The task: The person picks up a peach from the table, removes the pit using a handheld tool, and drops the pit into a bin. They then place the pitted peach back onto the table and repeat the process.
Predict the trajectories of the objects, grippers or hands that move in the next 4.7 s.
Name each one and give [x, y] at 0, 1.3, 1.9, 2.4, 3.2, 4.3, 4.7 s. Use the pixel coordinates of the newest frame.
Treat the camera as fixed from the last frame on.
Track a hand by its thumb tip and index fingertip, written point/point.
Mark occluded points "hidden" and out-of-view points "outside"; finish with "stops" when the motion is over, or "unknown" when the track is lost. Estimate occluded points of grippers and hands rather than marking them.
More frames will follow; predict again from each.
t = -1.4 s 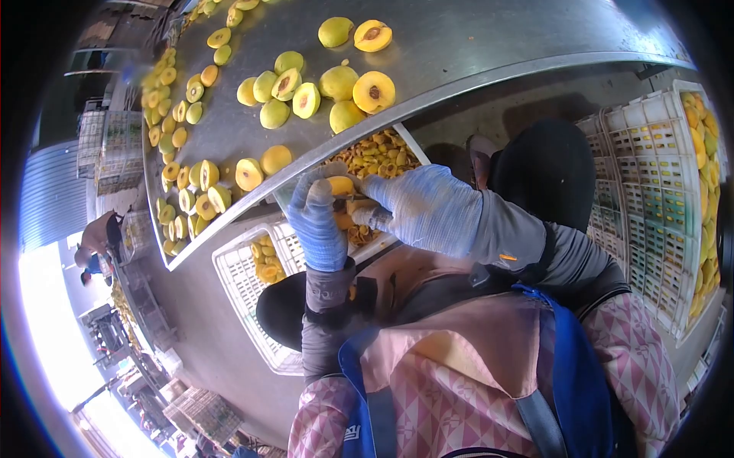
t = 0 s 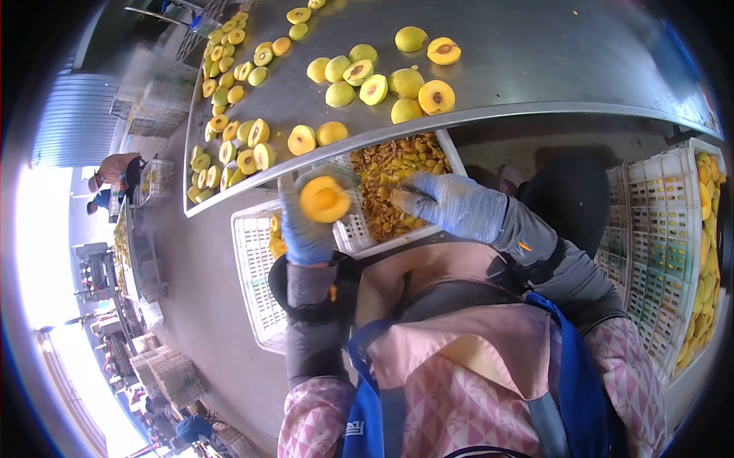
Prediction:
pitting tool with wooden handle: [397, 192] [415, 139] [402, 152] [402, 170] [412, 177] [399, 198] [407, 183]
yellow peach half: [374, 89] [375, 139] [381, 144] [388, 156] [402, 163] hidden hidden
yellow peach half: [318, 70] [318, 70] [318, 70] [318, 70] [318, 70] [318, 70] [330, 88]
left hand: [285, 182]/[332, 174] [349, 107]/[373, 108] [373, 130]/[379, 117] [368, 129]/[386, 131] [388, 132]/[406, 142] [271, 170]/[265, 163] [326, 77]/[332, 58]
right hand: [401, 202]/[405, 196] [422, 161]/[430, 145] [406, 175]/[416, 160] [412, 195]/[421, 170] [415, 195]/[421, 176] [416, 216]/[423, 196] [419, 199]/[429, 181]

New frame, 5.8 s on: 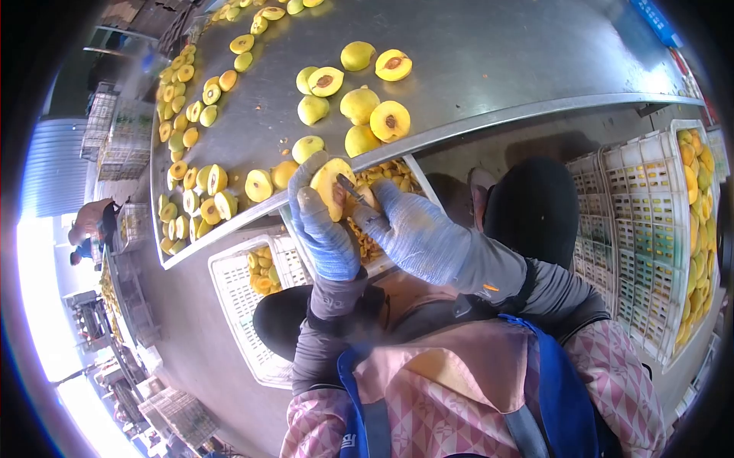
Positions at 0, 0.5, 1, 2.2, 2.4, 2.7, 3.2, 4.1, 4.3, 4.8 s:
pitting tool with wooden handle: [357, 192] [363, 186] [357, 202] [356, 217] [358, 210] [357, 219] [356, 219] [365, 231] [360, 235] [368, 241]
yellow peach half: [333, 187] [336, 178] [321, 197] [338, 208] [339, 202] [342, 206] [342, 204] [358, 214] [342, 221] [241, 288]
left hand: [303, 188]/[319, 160] [305, 180]/[309, 145] [284, 186]/[302, 165] [309, 191]/[325, 174] [306, 184]/[336, 169] [308, 184]/[339, 179] [317, 177]/[339, 181] [336, 195]/[349, 189] [304, 198]/[332, 189] [241, 267]/[236, 264]
right hand: [355, 217]/[371, 199] [358, 207]/[368, 193] [358, 223]/[369, 201] [350, 238]/[364, 216] [348, 232]/[360, 215] [349, 241]/[356, 225] [362, 237]/[370, 215] [367, 235]/[367, 241] [364, 239]/[368, 252] [375, 256]/[386, 233]

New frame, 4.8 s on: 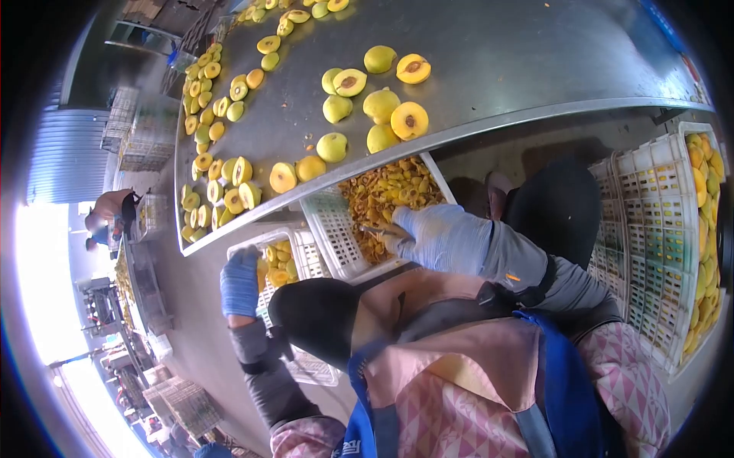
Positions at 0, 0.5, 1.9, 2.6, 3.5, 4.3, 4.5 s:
pitting tool with wooden handle: [385, 230] [390, 205] [393, 155] [374, 204] [373, 196] [374, 204] [374, 204]
green-skinned peach half: [337, 108] [342, 104] [357, 170] [369, 175] [356, 180] [364, 183] [365, 183]
left hand: [261, 253]/[256, 250] [346, 109]/[328, 93] [343, 179]/[346, 149] [336, 179]/[349, 154] [333, 186]/[332, 170] [334, 177]/[343, 159] [337, 180]/[350, 165]
right hand: [391, 243]/[403, 224] [399, 221]/[408, 198] [387, 186]/[390, 163] [372, 231]/[366, 208] [366, 214]/[379, 205] [367, 222]/[370, 208] [365, 225]/[358, 217]

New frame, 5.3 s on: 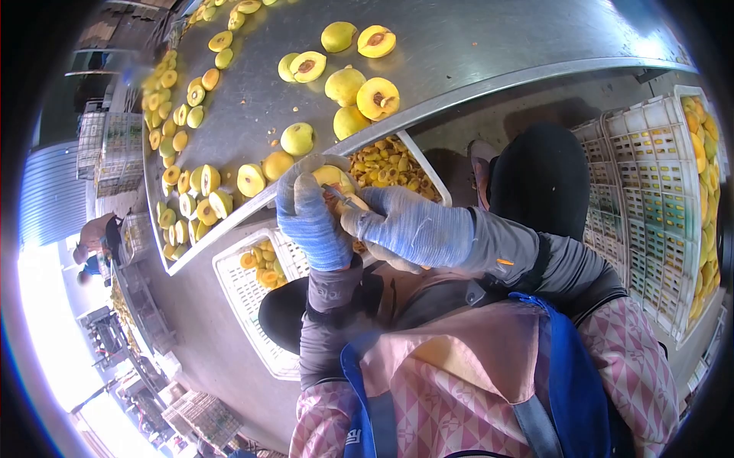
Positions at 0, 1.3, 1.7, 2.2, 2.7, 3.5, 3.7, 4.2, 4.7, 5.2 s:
pitting tool with wooden handle: [351, 203] [354, 204] [356, 202] [358, 202] [356, 216] [355, 223] [355, 225] [348, 225] [361, 247] [376, 200]
green-skinned peach half: [331, 185] [335, 186] [340, 188] [342, 187] [343, 202] [344, 212] [344, 214] [299, 231] [237, 290] hidden
left hand: [300, 179]/[316, 162] [306, 182]/[322, 163] [315, 177]/[333, 164] [317, 177]/[330, 170] [310, 190]/[332, 183] [316, 197]/[342, 190] [313, 199]/[343, 191] [245, 222]/[296, 196] [238, 271]/[230, 266] [308, 65]/[295, 49]
right hand: [343, 216]/[352, 238] [347, 219]/[352, 240] [355, 219]/[360, 245] [359, 213]/[364, 202] [357, 229]/[364, 207] [355, 230]/[354, 228] [353, 232]/[353, 227] [356, 240]/[367, 220] [369, 258]/[379, 231] [382, 218]/[391, 187]

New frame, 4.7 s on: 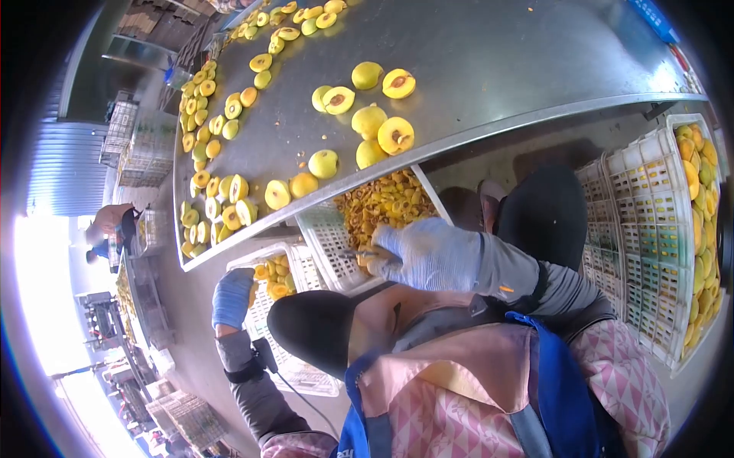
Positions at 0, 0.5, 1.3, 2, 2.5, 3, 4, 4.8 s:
pitting tool with wooden handle: [369, 258] [385, 219] [368, 207] [362, 221] [369, 211] [359, 217] [366, 225] [366, 228]
yellow-green peach half: [337, 100] [341, 99] [344, 206] [331, 209] [350, 220] [332, 211] [348, 218] [347, 221]
left hand: [254, 275]/[246, 270] [338, 98]/[329, 82] [310, 191]/[328, 176] [291, 201]/[318, 182] [306, 199]/[334, 188] [290, 202]/[324, 182] [312, 206]/[327, 190] [316, 202]/[333, 192]
right hand: [375, 266]/[386, 246] [389, 234]/[399, 210] [363, 236]/[364, 197] [363, 244]/[375, 223] [360, 234]/[362, 195] [354, 237]/[358, 216] [363, 246]/[377, 222] [359, 250]/[370, 221]

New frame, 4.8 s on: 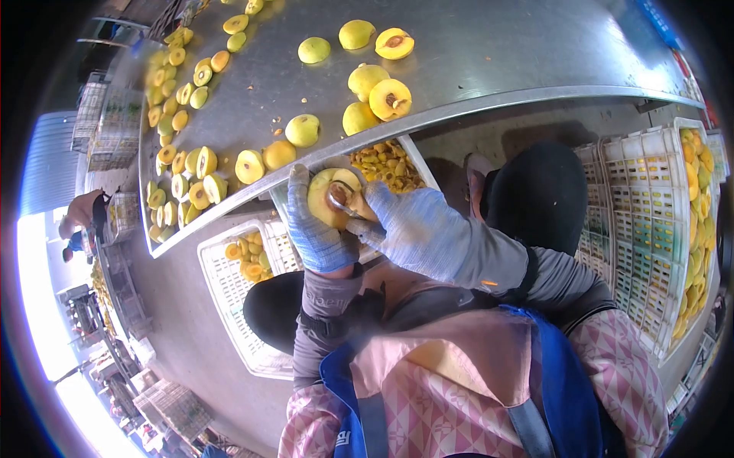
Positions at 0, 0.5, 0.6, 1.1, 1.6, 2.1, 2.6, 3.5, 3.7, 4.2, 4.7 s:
pitting tool with wooden handle: [359, 206] [356, 204] [359, 204] [362, 213] [361, 209] [363, 212] [365, 205] [368, 217] [365, 219] [371, 223] [384, 201]
yellow-green peach half: [335, 197] [332, 192] [334, 192] [340, 202] [342, 194] [351, 197] [353, 192] [356, 206] [353, 206] [235, 266] hidden
left hand: [296, 175]/[317, 162] [288, 185]/[313, 162] [294, 186]/[317, 165] [299, 178]/[318, 165] [300, 173]/[334, 163] [325, 171]/[347, 165] [331, 183]/[345, 169] [340, 192]/[347, 183] [329, 193]/[347, 182] [210, 246]/[225, 240] [310, 64]/[310, 36]
right hand: [351, 233]/[364, 197] [347, 234]/[356, 201] [351, 236]/[357, 205] [357, 239]/[367, 205] [353, 236]/[361, 204] [354, 238]/[355, 220] [362, 221]/[366, 236] [370, 227]/[368, 211] [366, 233]/[364, 223] [382, 240]/[391, 212] [392, 220]/[404, 195]

